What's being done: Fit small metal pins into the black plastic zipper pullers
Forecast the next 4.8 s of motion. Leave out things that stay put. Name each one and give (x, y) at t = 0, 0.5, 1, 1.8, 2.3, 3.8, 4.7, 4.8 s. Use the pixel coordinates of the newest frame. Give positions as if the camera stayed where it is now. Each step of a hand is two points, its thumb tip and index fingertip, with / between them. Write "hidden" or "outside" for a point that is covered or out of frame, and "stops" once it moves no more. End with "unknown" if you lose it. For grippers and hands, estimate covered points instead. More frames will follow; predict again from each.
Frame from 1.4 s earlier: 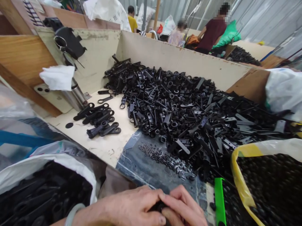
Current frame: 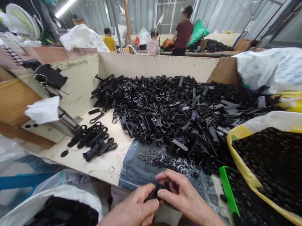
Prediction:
black plastic zipper puller: (156, 191) (152, 193) (133, 176) (134, 159) (134, 169) (143, 176) (152, 176) (153, 178)
thin metal pick tool: (176, 182) (177, 184) (179, 185) hidden hidden (169, 186) (181, 192) (181, 193)
left hand: (160, 199)/(161, 191) (156, 198)/(154, 188) (141, 177)/(140, 174) (134, 159)/(136, 159) (134, 168)/(135, 171) (152, 177)/(147, 186) (164, 179)/(160, 181) (163, 182)/(160, 182)
right hand: (159, 189)/(156, 184) (154, 188)/(151, 184) (167, 181)/(162, 177) (165, 167)/(162, 172) (162, 169)/(159, 175) (159, 179)/(154, 183) (166, 186)/(163, 183) (168, 184)/(165, 182)

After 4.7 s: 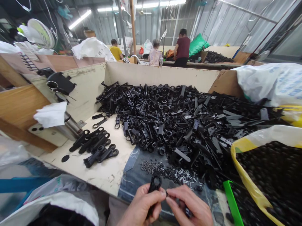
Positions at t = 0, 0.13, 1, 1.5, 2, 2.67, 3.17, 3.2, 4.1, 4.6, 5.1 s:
black plastic zipper puller: (154, 188) (155, 190) (158, 190) (155, 187) (154, 185) (153, 187) (138, 167) (138, 166) (163, 176) (159, 178) (171, 184)
thin metal pick tool: (184, 208) (184, 210) (177, 205) hidden hidden hidden hidden hidden (170, 190) (172, 193) hidden
left hand: (166, 191)/(162, 194) (165, 195)/(162, 195) (156, 200)/(159, 193) (153, 193)/(151, 180) (150, 192)/(149, 180) (152, 190)/(152, 183) (145, 174)/(142, 165) (145, 172)/(141, 163) (168, 173)/(164, 166) (162, 172)/(160, 166) (161, 174)/(167, 168)
right hand: (169, 200)/(165, 196) (171, 198)/(168, 195) (166, 196)/(163, 197) (165, 204)/(158, 191) (168, 201)/(159, 197) (164, 206)/(157, 205) unknown

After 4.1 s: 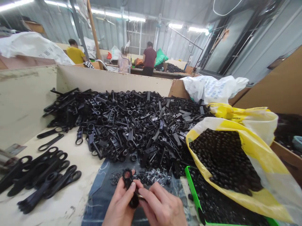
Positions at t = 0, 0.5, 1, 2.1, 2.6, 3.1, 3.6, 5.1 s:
black plastic zipper puller: (130, 186) (129, 188) (138, 189) (138, 192) (116, 188) (71, 173) (61, 159) (61, 159)
black plastic zipper puller: hidden hidden hidden hidden hidden (158, 163) (165, 158) (142, 206)
thin metal pick tool: (141, 197) (144, 200) hidden (167, 197) hidden hidden hidden hidden
left hand: (137, 180)/(135, 174) (132, 182)/(131, 175) (130, 184)/(137, 175) (143, 194)/(147, 186) (101, 201)/(108, 182) (79, 171)/(76, 156) (154, 160)/(156, 164) (143, 204)/(147, 196)
right hand: (144, 197)/(139, 189) (144, 205)/(140, 192) (147, 200)/(141, 190) (147, 196)/(146, 184) unknown

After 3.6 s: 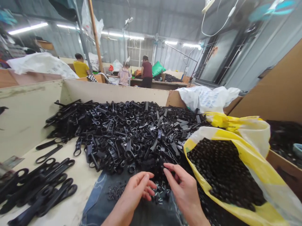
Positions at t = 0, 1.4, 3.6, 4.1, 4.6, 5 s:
black plastic zipper puller: (163, 169) (139, 224) hidden hidden outside outside
left hand: (151, 172)/(154, 176) (139, 222)/(145, 213) unknown
right hand: (167, 168)/(163, 167) outside/(141, 221) unknown

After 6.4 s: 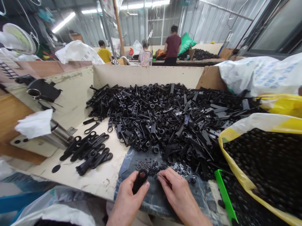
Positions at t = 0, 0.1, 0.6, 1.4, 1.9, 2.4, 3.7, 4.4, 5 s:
black plastic zipper puller: (139, 181) (136, 177) (130, 171) (136, 177) (144, 183) (146, 185) (155, 189) (150, 184) (151, 185)
thin metal pick tool: (165, 180) (161, 177) (165, 180) (172, 184) (175, 192) (177, 195) (173, 198) hidden hidden
left hand: (145, 181)/(144, 181) (141, 175)/(140, 178) (128, 171)/(130, 175) (147, 172)/(145, 179) (157, 182)/(154, 188) (160, 184)/(156, 190) (162, 201)/(163, 192) (151, 184)/(155, 183) (154, 187)/(156, 183)
right hand: (161, 175)/(158, 181) (159, 173)/(156, 180) (156, 177)/(156, 182) (159, 177)/(156, 181) (162, 185)/(158, 188) (163, 187)/(160, 192) (163, 190)/(159, 190) (164, 202)/(156, 180) (161, 196)/(155, 196)

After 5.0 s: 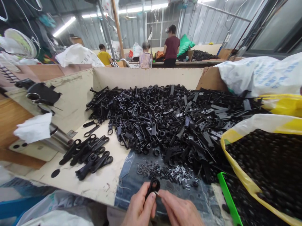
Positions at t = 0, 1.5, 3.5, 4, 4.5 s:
black plastic zipper puller: (152, 189) hidden (158, 194) (100, 163) (112, 170)
black plastic zipper puller: hidden hidden hidden (143, 149) (150, 177)
thin metal pick tool: hidden (208, 170) hidden (146, 143) hidden
right hand: (163, 201)/(156, 201) (209, 181)/(211, 181) (147, 200)/(153, 204) (150, 145)/(147, 148) (152, 187)/(148, 188)

